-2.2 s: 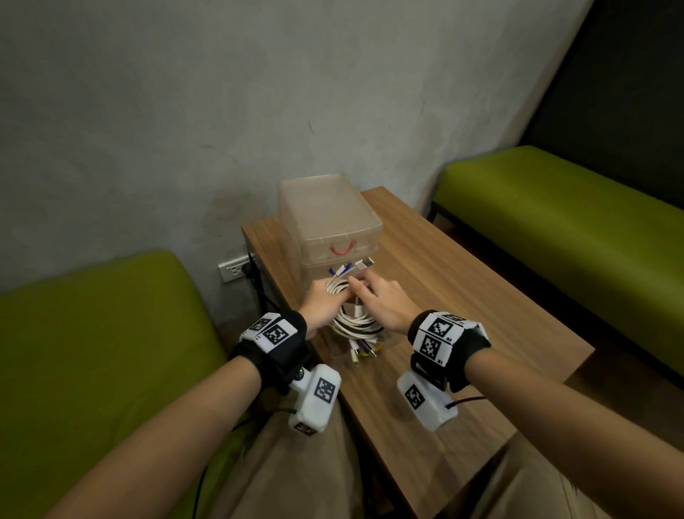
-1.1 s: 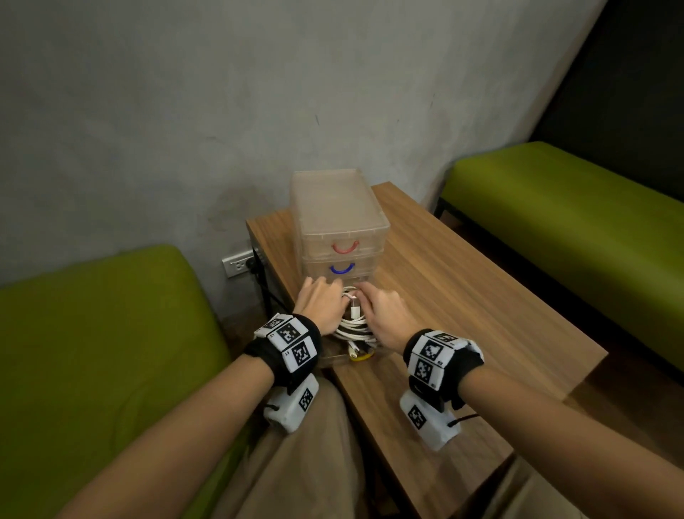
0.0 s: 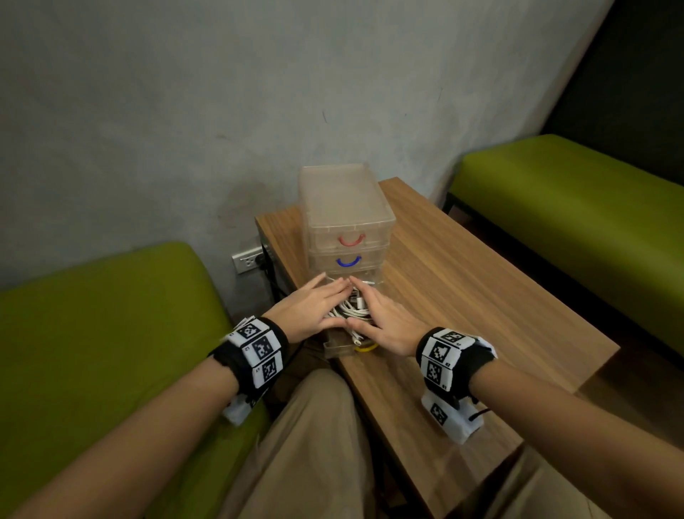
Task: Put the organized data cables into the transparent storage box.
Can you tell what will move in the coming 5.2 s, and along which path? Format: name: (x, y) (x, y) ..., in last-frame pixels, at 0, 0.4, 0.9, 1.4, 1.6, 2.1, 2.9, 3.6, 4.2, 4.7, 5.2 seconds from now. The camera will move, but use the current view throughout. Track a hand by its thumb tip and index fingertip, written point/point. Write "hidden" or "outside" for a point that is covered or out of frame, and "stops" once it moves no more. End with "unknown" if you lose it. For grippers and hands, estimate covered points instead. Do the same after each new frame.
transparent drawer with yellow handle: (352, 338) (352, 338) (352, 338) (352, 338) (352, 338) (352, 338) (352, 338) (341, 329) (337, 331) (341, 329) (352, 326)
transparent storage box with red and blue handles: (345, 219) (345, 219) (345, 219) (345, 219) (345, 219) (345, 219) (345, 219) (360, 218) (353, 221) stops
left hand: (353, 324)/(352, 282) (352, 324)/(347, 276) (333, 308)/(336, 278) (335, 315)/(331, 294) (335, 314)/(335, 300) (341, 312)/(329, 303) (349, 308)/(344, 283) (353, 229)/(360, 202) (347, 235)/(356, 209) (347, 284)/(319, 257) (347, 280)/(321, 260)
right hand: (345, 317)/(349, 274) (345, 334)/(344, 278) (343, 328)/(348, 276) (343, 305)/(350, 281) (345, 306)/(353, 285) (341, 309)/(346, 274) (349, 350)/(354, 281) (333, 336)/(348, 279) (342, 334)/(349, 277) (348, 335)/(345, 282) (356, 294)/(386, 268)

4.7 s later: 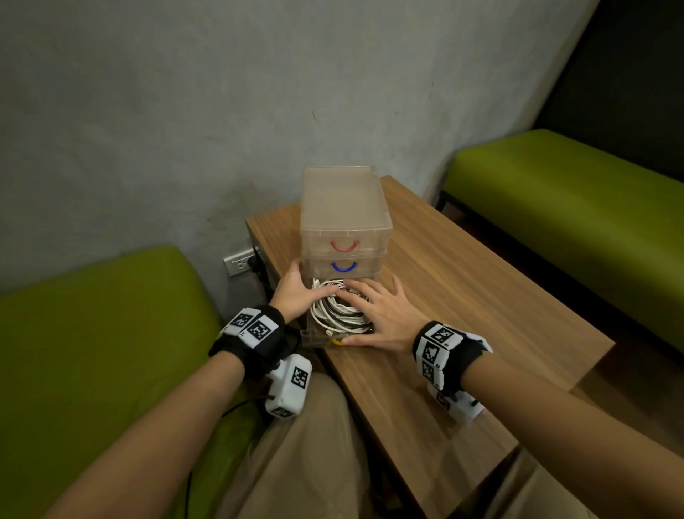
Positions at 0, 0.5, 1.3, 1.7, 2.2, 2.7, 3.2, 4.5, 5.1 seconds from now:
transparent drawer with yellow handle: (330, 335) (344, 331) (336, 331) (341, 335) (342, 338) (345, 332) (339, 335) (335, 328) (335, 328)
left hand: (338, 286)/(309, 259) (338, 282)/(312, 262) (329, 275)/(300, 260) (324, 277)/(307, 271) (315, 283)/(306, 274) (327, 287)/(312, 269) (325, 296)/(319, 286) (322, 293)/(319, 281) (315, 279)/(301, 256)
right hand: (340, 340)/(336, 285) (348, 297)/(379, 269) (336, 312)/(348, 273) (345, 342)/(350, 278) (346, 349)/(359, 278) (349, 335)/(370, 270) (347, 336)/(368, 256) (351, 281)/(374, 280) (345, 279)/(377, 256)

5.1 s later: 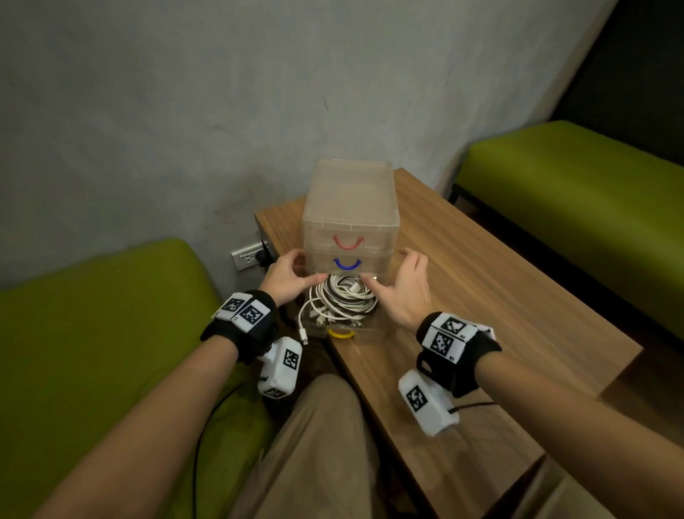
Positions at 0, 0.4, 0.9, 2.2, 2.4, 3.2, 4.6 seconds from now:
transparent drawer with yellow handle: (344, 326) (344, 326) (344, 326) (352, 323) (354, 321) (349, 312) (352, 313)
left hand: (329, 277)/(313, 253) (332, 279)/(315, 256) (333, 283)/(317, 258) (336, 334)/(314, 250) (339, 333)/(314, 252) (340, 319)/(315, 262) (329, 267)/(318, 250)
right hand: (361, 278)/(394, 254) (300, 336)/(300, 320) (364, 319)/(354, 324) (355, 331)/(383, 270) (368, 334)/(395, 254) (368, 319)/(360, 282) (362, 320)/(364, 275)

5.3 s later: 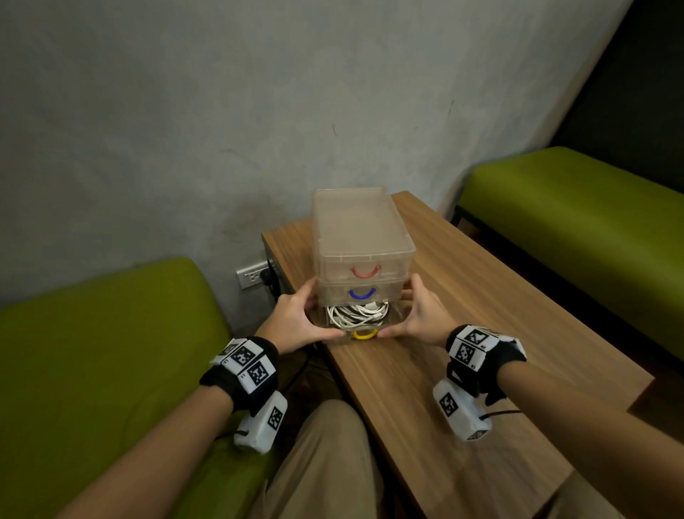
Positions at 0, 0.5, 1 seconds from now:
left hand: (346, 335)/(325, 276) (346, 333)/(324, 276) (345, 321)/(326, 278)
right hand: (375, 335)/(393, 284) (373, 302)/(395, 278) (369, 326)/(389, 269)

